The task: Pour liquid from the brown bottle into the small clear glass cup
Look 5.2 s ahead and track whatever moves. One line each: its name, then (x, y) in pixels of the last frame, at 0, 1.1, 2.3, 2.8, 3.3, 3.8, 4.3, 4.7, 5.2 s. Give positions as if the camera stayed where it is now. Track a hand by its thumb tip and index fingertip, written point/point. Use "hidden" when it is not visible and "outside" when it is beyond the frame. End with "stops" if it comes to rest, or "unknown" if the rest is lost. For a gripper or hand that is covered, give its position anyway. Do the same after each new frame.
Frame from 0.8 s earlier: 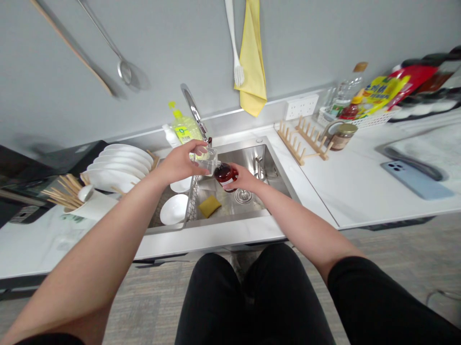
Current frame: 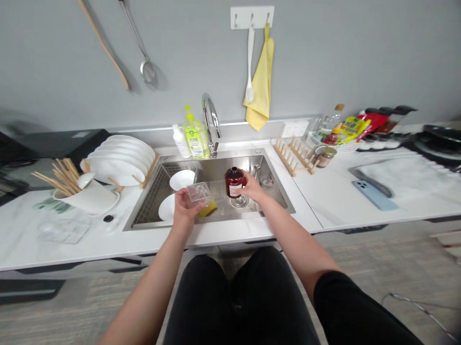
brown bottle with white label: (235, 183) (309, 185) stops
small clear square glass container: (198, 194) (204, 208) (221, 223) (222, 219) (225, 222) (228, 223) (227, 229) (228, 250) (228, 265)
white cap with long stem: (114, 224) (114, 224) (114, 224) (108, 225) (189, 213) (218, 213) (224, 217) (224, 236) (226, 238)
left hand: (206, 204)/(188, 192) (213, 214)/(202, 200) (198, 231)/(192, 209) (114, 229)/(105, 224) (190, 218)/(190, 211) (217, 220)/(224, 212) (229, 231)/(226, 204) (229, 255)/(219, 214) (215, 256)/(206, 218)
right hand: (231, 194)/(231, 174) (299, 186)/(311, 177) (220, 232)/(225, 208) (221, 232)/(225, 210) (220, 234)/(224, 210) (219, 235)/(223, 211) (224, 243)/(224, 214) (223, 266)/(224, 229) (223, 276)/(225, 236)

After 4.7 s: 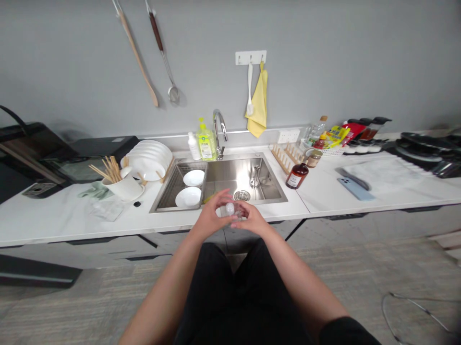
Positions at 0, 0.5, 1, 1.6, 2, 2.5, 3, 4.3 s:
small clear square glass container: (233, 212) (234, 217) (233, 223) (199, 212) (124, 217) (119, 213) (112, 215) (112, 215)
small black bottle cap: (137, 203) (137, 203) (137, 203) (137, 203) (137, 203) (137, 203) hidden (208, 199)
white cap with long stem: (230, 208) (231, 211) (228, 218) (192, 214) (118, 219) hidden hidden hidden
left hand: (234, 217)/(227, 191) (225, 213)/(219, 190) (235, 226)/(231, 202) (202, 220)/(192, 204) (136, 218)/(119, 215) (130, 212)/(108, 205) (143, 206)/(143, 207) (212, 200)/(209, 198)
right hand: (230, 228)/(230, 206) (229, 232)/(231, 208) (232, 241)/(228, 213) (235, 206)/(234, 196) (245, 203)/(246, 202) (246, 203)/(249, 206) (246, 203)/(249, 206) (287, 177)/(301, 171)

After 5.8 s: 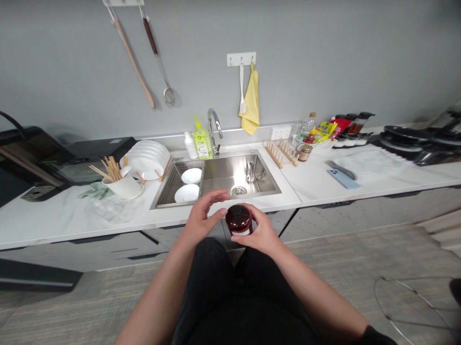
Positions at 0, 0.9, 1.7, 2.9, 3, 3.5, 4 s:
brown bottle with white label: (239, 222) (234, 228) (148, 210) (134, 203) (134, 203) (134, 203) (137, 207)
small black bottle cap: (237, 212) (231, 214) (136, 205) (121, 196) (121, 196) (121, 196) hidden
left hand: (230, 210)/(229, 192) (231, 225)/(230, 204) (156, 210)/(136, 205) (194, 192)/(188, 206) (191, 192)/(188, 206) (164, 195)/(160, 194) (140, 200)/(124, 190)
right hand: (231, 238)/(237, 207) (229, 245)/(230, 212) (231, 203)/(232, 196) (259, 189)/(264, 194) stops

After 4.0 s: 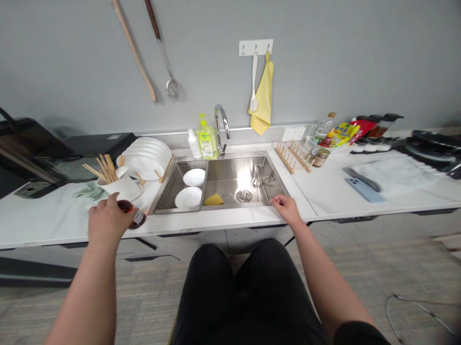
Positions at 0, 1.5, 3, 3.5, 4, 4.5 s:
brown bottle with white label: (131, 215) (240, 208) stops
small black bottle cap: hidden (238, 201) (236, 200) (235, 201) (224, 193) (152, 210)
left hand: (135, 207)/(118, 195) (239, 200)/(244, 197) (241, 204)/(236, 185) (238, 201)/(238, 188) (235, 189)/(231, 184) (158, 210)/(152, 209)
right hand: (270, 200)/(274, 205) (233, 220)/(235, 199) stops

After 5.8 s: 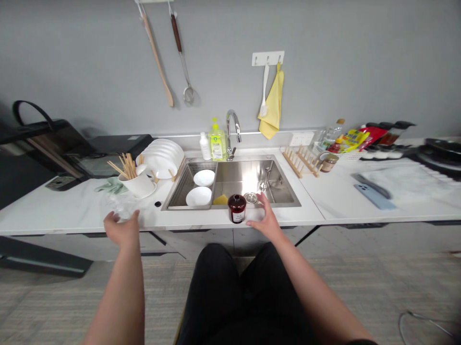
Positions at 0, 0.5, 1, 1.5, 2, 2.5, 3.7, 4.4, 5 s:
small clear square glass container: hidden (245, 256) (265, 283) (270, 285) (269, 277) (268, 281) (265, 273) (264, 270) (253, 262)
white cap with long stem: hidden (235, 239) (245, 252) (251, 255) (251, 246) (245, 250) (233, 233) (232, 238) (192, 245)
right hand: (245, 223)/(260, 194) (241, 276)/(241, 229) (253, 287)/(248, 248) (257, 290)/(253, 250) (256, 282)/(253, 246) (254, 286)/(250, 246) (253, 274)/(255, 241) (252, 273)/(254, 239) (249, 269)/(249, 238)

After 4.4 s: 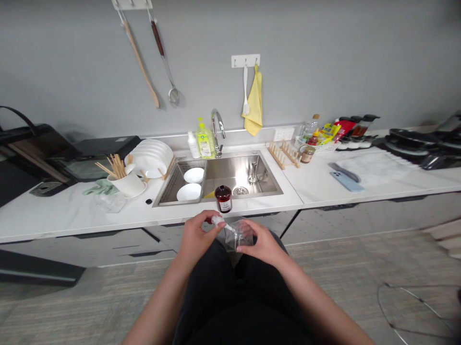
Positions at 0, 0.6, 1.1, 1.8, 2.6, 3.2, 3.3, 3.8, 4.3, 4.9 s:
brown bottle with white label: (223, 198) (223, 198) (223, 198) (223, 198) (223, 198) (222, 195) (220, 189) (219, 166) (222, 171) (223, 173)
small clear square glass container: (238, 236) (235, 236) (241, 232) (247, 230) (255, 220) (255, 193) (251, 184) (236, 169) (238, 172) (237, 173)
white cap with long stem: (218, 221) (182, 231) (130, 211) (137, 203) stops
left hand: (222, 222)/(219, 217) (187, 231)/(182, 229) (136, 210)/(128, 212) (143, 202)/(136, 203) (206, 206)/(192, 192) (230, 202)/(220, 189) (228, 196)/(219, 184) (225, 172)/(218, 161) (226, 178)/(221, 166) (224, 180)/(222, 167)
right hand: (236, 250)/(239, 222) (234, 248)/(235, 222) (239, 246)/(240, 221) (244, 242)/(244, 220) (252, 230)/(255, 212) (252, 201)/(258, 186) (249, 191)/(254, 178) (234, 175)/(236, 166) (235, 178)/(236, 168) (235, 179)/(236, 170)

